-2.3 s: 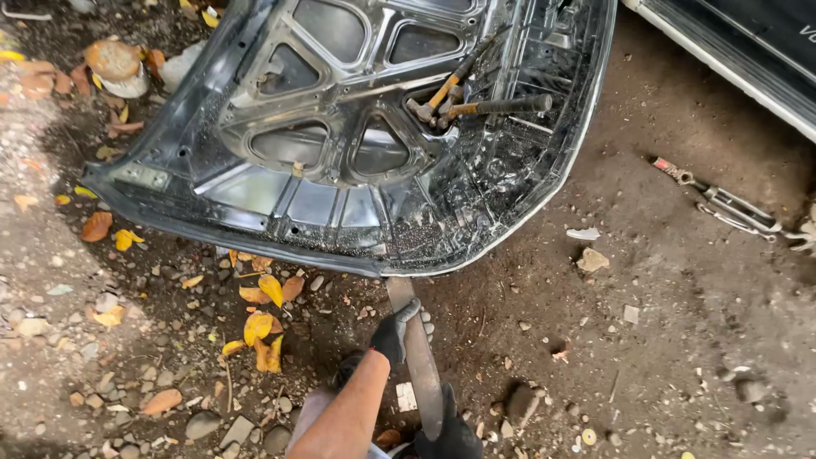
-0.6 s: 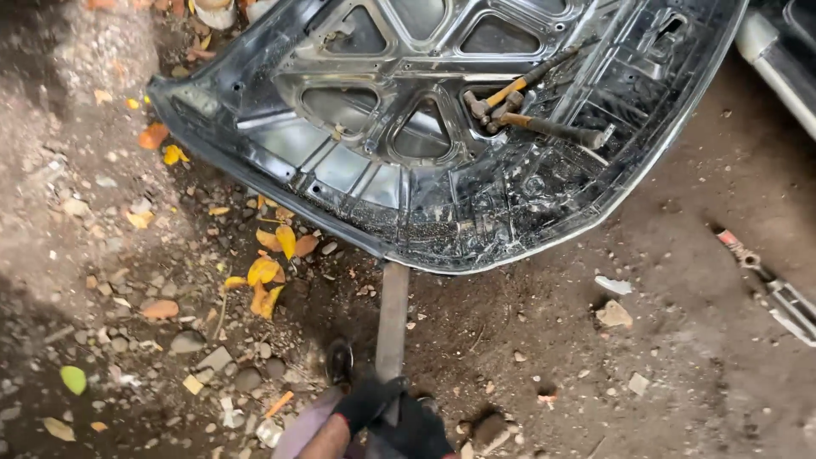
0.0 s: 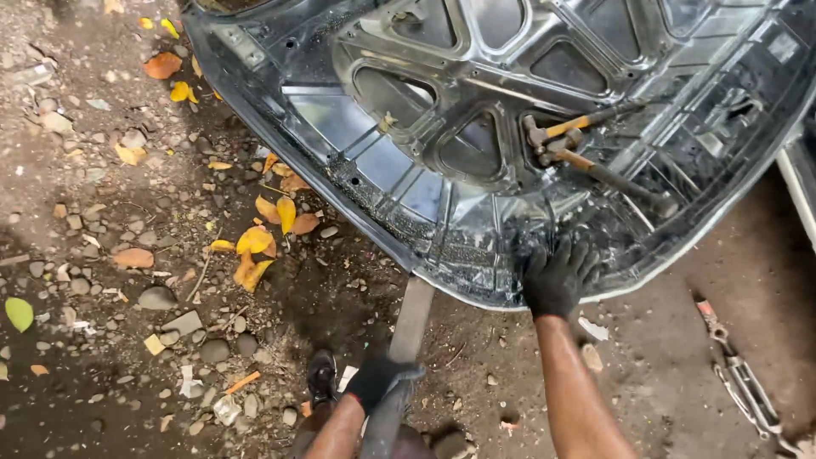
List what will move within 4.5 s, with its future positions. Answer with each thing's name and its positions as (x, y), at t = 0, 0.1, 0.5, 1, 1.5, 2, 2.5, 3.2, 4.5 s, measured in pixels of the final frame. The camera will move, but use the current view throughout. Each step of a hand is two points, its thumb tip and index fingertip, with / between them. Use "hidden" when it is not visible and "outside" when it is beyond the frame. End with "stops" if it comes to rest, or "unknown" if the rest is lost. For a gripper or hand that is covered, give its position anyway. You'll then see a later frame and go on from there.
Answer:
long flat metal bar: (399, 363) (403, 359) (405, 345) (408, 347) (406, 351) (402, 345) (388, 375) (368, 394) (381, 401)
large ball-peen hammer with black-wrapped wooden handle: (607, 177) (607, 177) (607, 177) (607, 177) (607, 177) (599, 181) (614, 214) (534, 362) (536, 345)
left hand: (423, 371)/(411, 347) (429, 342)/(416, 331) (438, 287)/(439, 291) (440, 291)/(440, 296) (434, 326)/(396, 292) (428, 350)/(377, 313) (407, 395)/(380, 385) (396, 417)/(383, 393) (386, 444)/(366, 408)
right hand: (539, 248)/(570, 235) (535, 246)/(568, 231) (509, 254)/(555, 226) (513, 251)/(558, 225) (531, 249)/(554, 228) (581, 197)/(595, 176) (623, 223)/(611, 236) (532, 348)/(531, 361) (523, 354)/(527, 375)

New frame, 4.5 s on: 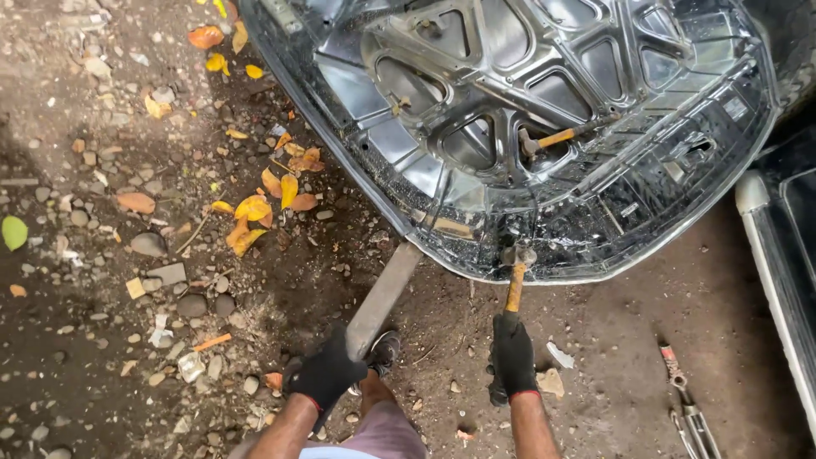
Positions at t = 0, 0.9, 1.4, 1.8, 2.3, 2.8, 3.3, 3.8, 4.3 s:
long flat metal bar: (361, 331) (352, 344) (355, 340) (348, 340) (357, 334) (378, 331) (385, 334) (378, 332) (378, 327)
large ball-peen hammer with black-wrapped wooden handle: (510, 317) (475, 292) (493, 291) (552, 272) (488, 296) (478, 316) (435, 359) (466, 320) (525, 228)
left hand: (360, 367)/(346, 337) (355, 374)/(339, 353) (354, 376)/(335, 350) (350, 377)/(333, 339) (368, 377)/(342, 346) (379, 367)/(373, 345) (383, 382)/(357, 357) (378, 378)/(352, 342) (376, 370)/(352, 327)
right hand: (496, 316)/(497, 336) (470, 291)/(465, 305) (489, 285)/(485, 310) (521, 285)/(508, 284) (482, 294)/(483, 308) (468, 315)/(464, 327) (420, 361)/(423, 369) (455, 321)/(457, 322) (519, 226)/(530, 211)

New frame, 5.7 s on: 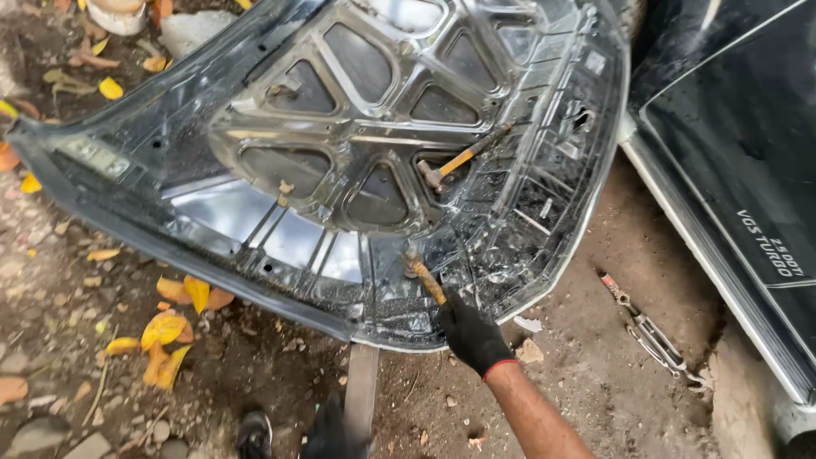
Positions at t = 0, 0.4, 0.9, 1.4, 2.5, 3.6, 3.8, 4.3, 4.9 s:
long flat metal bar: (358, 408) (352, 388) (352, 388) (352, 388) (352, 388) (352, 388) (352, 388) outside (380, 450)
large ball-peen hammer with black-wrapped wooden handle: (445, 306) (474, 317) (480, 350) (465, 359) (542, 371) (526, 283) stops
left hand: outside/(337, 412) (457, 376)/(444, 318) (463, 377)/(451, 324) (450, 364)/(445, 353) (452, 379)/(451, 316) (437, 362)/(451, 321) (429, 346)/(451, 319) (425, 365)/(437, 326) (371, 386)/(362, 407)
right hand: (444, 310)/(447, 289) (464, 316)/(465, 299) (470, 338)/(473, 329) (457, 345)/(463, 344) (524, 337)/(512, 339) (459, 341)/(472, 339) outside/(388, 458) outside outside/(404, 458)

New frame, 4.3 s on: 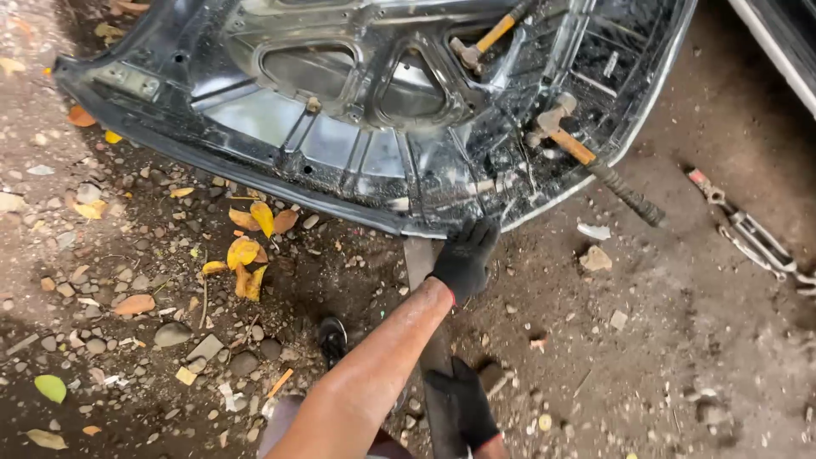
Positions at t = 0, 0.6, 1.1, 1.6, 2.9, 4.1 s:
long flat metal bar: (436, 351) (446, 338) (434, 340) (429, 332) stops
left hand: (485, 262)/(494, 221) (432, 286)/(427, 306) (426, 289)/(420, 311) (424, 285)/(419, 287) (431, 259)/(428, 258) (433, 259)/(429, 255)
right hand: (429, 374)/(428, 366) (442, 396)/(472, 346) (429, 409)/(458, 359) (403, 403)/(441, 381) (407, 395)/(438, 379) (408, 387)/(430, 379)

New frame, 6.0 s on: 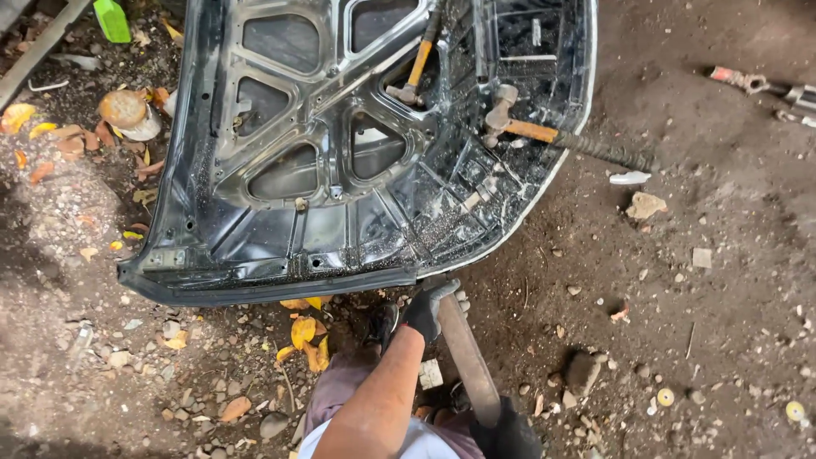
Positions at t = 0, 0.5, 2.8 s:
long flat metal bar: (467, 357) (466, 352) (500, 353)
left hand: (456, 284)/(456, 285) (452, 283)/(452, 283) (465, 270)/(463, 276)

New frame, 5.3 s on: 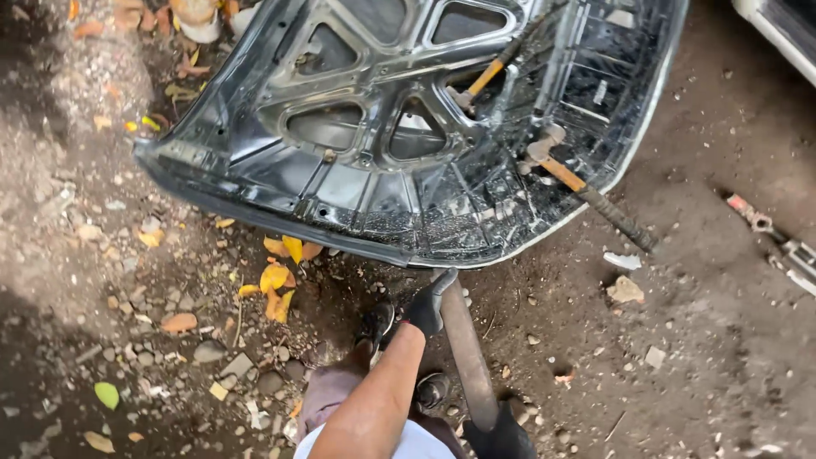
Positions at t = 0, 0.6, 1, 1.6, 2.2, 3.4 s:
long flat metal bar: (468, 354) (457, 345) (444, 353) (438, 363) (447, 374) (447, 375)
large ball-peen hammer with black-wrapped wooden handle: (589, 194) (589, 194) (571, 197) (543, 269) (522, 336) (495, 345)
left hand: (452, 273)/(455, 271) (462, 306)/(466, 310) (453, 324)/(456, 328) (458, 346)/(443, 337) (466, 363)/(443, 350) (466, 362)/(440, 345)
right hand: (470, 431)/(509, 400) (459, 412)/(469, 384) (566, 225)/(586, 202) (537, 265)/(540, 271) (518, 325)/(518, 325) (492, 329)/(499, 328)

